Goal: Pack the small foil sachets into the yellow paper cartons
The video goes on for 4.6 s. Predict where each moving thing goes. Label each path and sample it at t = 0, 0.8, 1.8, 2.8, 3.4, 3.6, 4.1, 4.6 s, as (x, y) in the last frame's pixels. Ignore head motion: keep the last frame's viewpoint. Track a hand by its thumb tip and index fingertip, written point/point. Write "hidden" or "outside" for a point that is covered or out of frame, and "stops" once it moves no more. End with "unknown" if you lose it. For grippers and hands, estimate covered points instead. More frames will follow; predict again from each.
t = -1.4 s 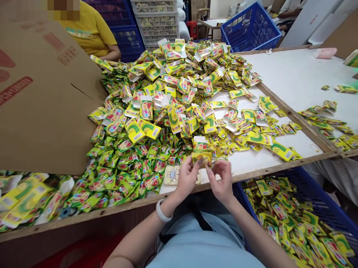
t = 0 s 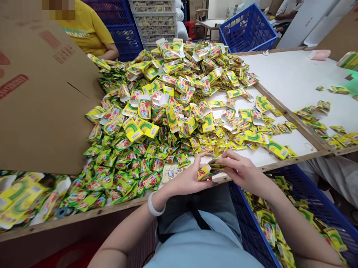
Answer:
yellow paper carton: (204, 172) (210, 180) hidden hidden hidden hidden hidden hidden
small bunch of green and yellow foil sachets: (220, 163) (220, 163) (222, 162) (216, 156) (239, 157) (244, 156) (218, 154) (216, 162)
yellow paper carton: hidden hidden hidden hidden (200, 103) (204, 106) (204, 164) (205, 166)
left hand: (216, 185)/(213, 156) (218, 198)/(215, 163) (220, 168)/(221, 160) (213, 157)/(215, 157) (205, 112)/(197, 98) (205, 114)/(202, 105) (219, 177)/(214, 156) (215, 185)/(215, 158)
right hand: (222, 167)/(212, 168) (218, 187)/(215, 193) (241, 147)/(245, 144) (218, 158)/(218, 153) (240, 157)/(241, 158) (246, 156)/(245, 155) (224, 158)/(218, 153) (227, 166)/(217, 162)

